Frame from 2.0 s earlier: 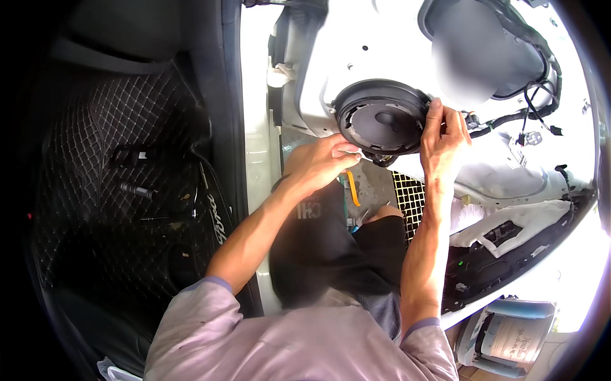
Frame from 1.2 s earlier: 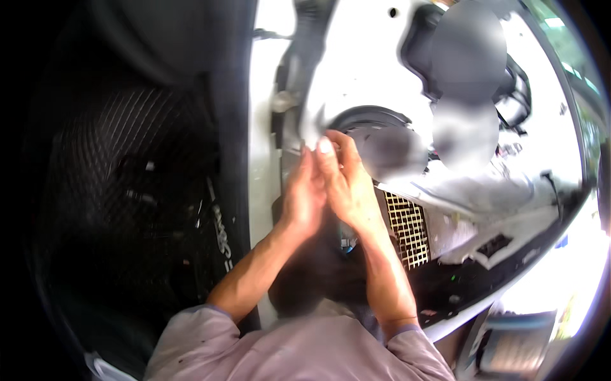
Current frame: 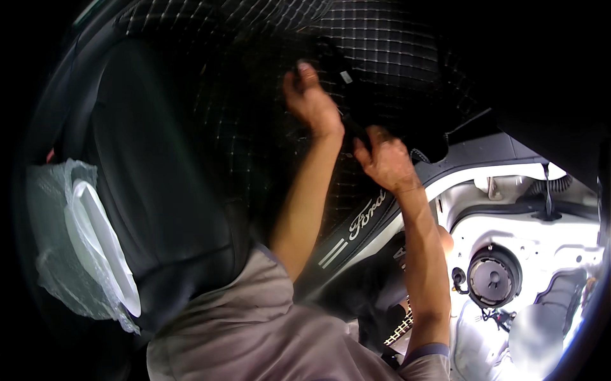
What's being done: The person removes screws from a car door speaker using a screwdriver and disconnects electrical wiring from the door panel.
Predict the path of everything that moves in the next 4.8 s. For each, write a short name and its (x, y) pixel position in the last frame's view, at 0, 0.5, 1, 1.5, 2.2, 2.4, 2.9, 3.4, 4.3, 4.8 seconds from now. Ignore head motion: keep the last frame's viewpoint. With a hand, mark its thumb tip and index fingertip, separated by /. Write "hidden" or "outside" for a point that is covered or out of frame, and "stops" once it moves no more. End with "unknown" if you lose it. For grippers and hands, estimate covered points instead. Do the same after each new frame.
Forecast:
black-handled socket screwdriver: (344, 154) (388, 166) (435, 197) (443, 182) (367, 83) (400, 111) (439, 196) (440, 297) (442, 329) (429, 331)
ratchet wrench: hidden hidden hidden (422, 244) (402, 163) hidden hidden hidden hidden hidden
small chrome socket: hidden hidden hidden hidden hidden hidden hidden (451, 234) (486, 302) (480, 315)
left hand: (307, 70)/(292, 66) (370, 104)/(371, 93) (377, 107)/(372, 104) (434, 116)/(423, 138) (360, 57)/(373, 69) (408, 80)/(410, 101) (469, 183)/(448, 198) (473, 201)/(481, 231) (510, 286)/(494, 303) (509, 298)/(488, 308)
right hand: (361, 143)/(370, 134) (380, 168)/(393, 151) (438, 217)/(432, 220) (452, 202)/(443, 184) (413, 138)/(406, 132) (357, 151)/(362, 144) (451, 209)/(427, 181) (434, 311)/(447, 305) (438, 338)/(436, 327) (430, 345)/(432, 334)

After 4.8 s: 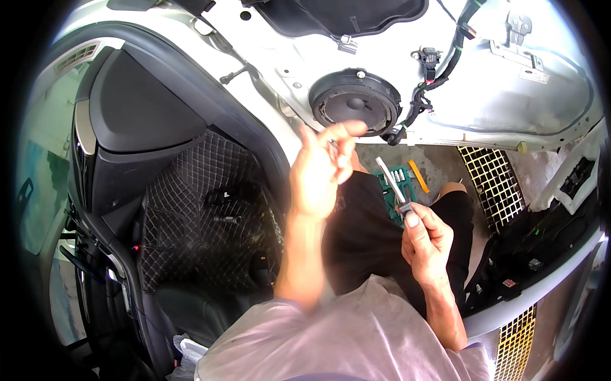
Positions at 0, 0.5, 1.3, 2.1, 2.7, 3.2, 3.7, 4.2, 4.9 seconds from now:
black-handled socket screwdriver: (404, 206) (405, 217) (393, 212) (384, 208) (404, 178) (388, 137) (397, 126) stops
small chrome socket: (347, 153) (357, 168) (347, 159) (351, 148) (383, 112) (364, 81) (371, 86) (373, 87) (376, 92)
left hand: (299, 123)/(357, 130) (337, 139)/(371, 156) (324, 136)/(342, 137) (339, 132)/(355, 136) (374, 109)/(399, 110) (373, 99)/(390, 87) (386, 96)/(410, 95) (385, 90)/(414, 100) (394, 94)/(413, 96)
right hand: (409, 217)/(400, 206) (409, 230)/(410, 216) (392, 227)/(400, 212) (385, 222)/(395, 209) (407, 197)/(415, 172) (381, 159)/(390, 134) (399, 136)/(394, 156) (403, 143)/(403, 173) (384, 158)/(414, 134)

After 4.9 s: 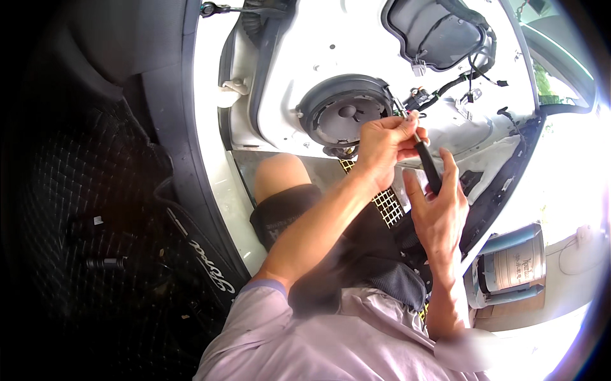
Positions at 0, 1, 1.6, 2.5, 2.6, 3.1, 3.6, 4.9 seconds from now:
black-handled socket screwdriver: (419, 146) (419, 141) (422, 145) (422, 140) (426, 139) (431, 139) (424, 139) (412, 136)
left hand: (415, 117)/(420, 122) (413, 110)/(418, 123) (415, 111)/(429, 121) (416, 111)/(422, 124) (422, 109)/(431, 124) (420, 113)/(428, 120) (417, 114)/(424, 123) (399, 102)/(407, 111)
right hand: (427, 167)/(439, 151) (428, 160)/(436, 157) (430, 151)/(414, 169) (433, 157)/(435, 155) (450, 150)/(429, 163) (434, 153)/(434, 151) (437, 151)/(424, 158) (422, 156)/(433, 139)

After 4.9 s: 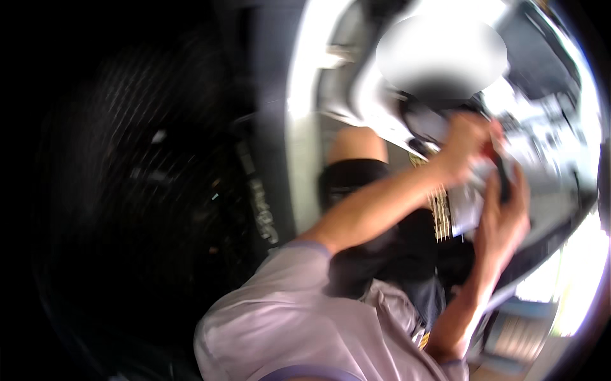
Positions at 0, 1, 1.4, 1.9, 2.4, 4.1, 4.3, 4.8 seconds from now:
black-handled socket screwdriver: (498, 160) (502, 177) (496, 155) (494, 157) (502, 164) (499, 159) stops
ratchet wrench: hidden (193, 173) (500, 249) (493, 239) (510, 240) (498, 224) stops
left hand: (496, 122)/(501, 135) (502, 136)/(503, 146) (498, 116)/(502, 126) stops
right hand: (502, 182)/(515, 171) (216, 192)/(215, 175) (523, 252)/(485, 237) (497, 235)/(490, 223) (502, 232)/(514, 227) (489, 191)/(486, 198) (486, 192)/(480, 197) (494, 191)/(485, 196)

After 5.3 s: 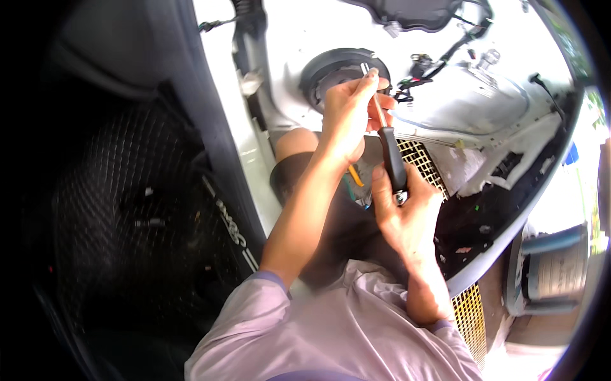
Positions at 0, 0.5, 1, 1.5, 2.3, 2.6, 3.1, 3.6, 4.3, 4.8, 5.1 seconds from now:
black-handled socket screwdriver: (386, 131) (311, 136) (310, 140) (309, 135) (311, 136) (309, 138) (319, 137) (316, 140) (324, 131) (317, 133) (322, 131)
ratchet wrench: (404, 198) (340, 197) (335, 198) (339, 190) (299, 195) (323, 189) (354, 187) (327, 191) (303, 203) (321, 183) (304, 201)
small chrome socket: (365, 69) (306, 87) (306, 98) (303, 95) (305, 96) (302, 96) (304, 96) stops
left hand: (373, 73)/(383, 87) (309, 92)/(318, 95) (310, 99)/(318, 105) (307, 101)/(316, 105) (313, 103)/(320, 110) (315, 105)/(320, 112) (319, 100)/(325, 110) (317, 104)/(323, 106) (318, 96)/(324, 104) stops
right hand: (378, 169)/(386, 174) (299, 188)/(321, 175) (292, 184)/(319, 179) (299, 178)/(323, 177) (291, 171)/(292, 170) (301, 179)/(312, 168) (319, 174)/(330, 154) (309, 176)/(317, 154) (308, 171)/(321, 147) (312, 163)/(314, 145) (315, 165)/(309, 149)

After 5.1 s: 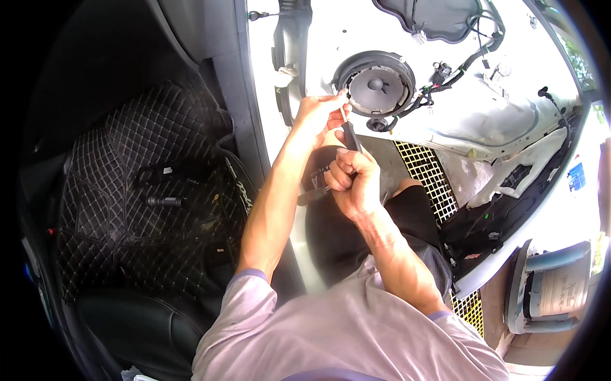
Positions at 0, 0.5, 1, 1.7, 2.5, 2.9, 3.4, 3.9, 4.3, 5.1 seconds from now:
black-handled socket screwdriver: (347, 126) (338, 132) (340, 131) (338, 132) (335, 131) (340, 133) (338, 128) stops
ratchet wrench: (326, 190) (357, 178) (356, 180) (356, 182) (357, 183) (376, 180) (336, 176) (327, 177) (324, 180) (340, 178)
left hand: (343, 95)/(347, 103) (339, 94)/(344, 101) (339, 94)/(343, 100) (337, 93)/(341, 100) (333, 93)/(339, 101) (337, 95)/(342, 102) (338, 92)/(343, 102) (339, 110)/(346, 110) (341, 107)/(346, 109) (341, 104)/(344, 111)
right hand: (339, 154)/(333, 141) (336, 159)/(345, 140) (341, 162)/(350, 145) (338, 161)/(347, 141) (333, 160)/(337, 143) (340, 165)/(350, 142) (330, 156)/(333, 133) (328, 159)/(340, 145) (330, 154)/(328, 143) (337, 160)/(347, 140)

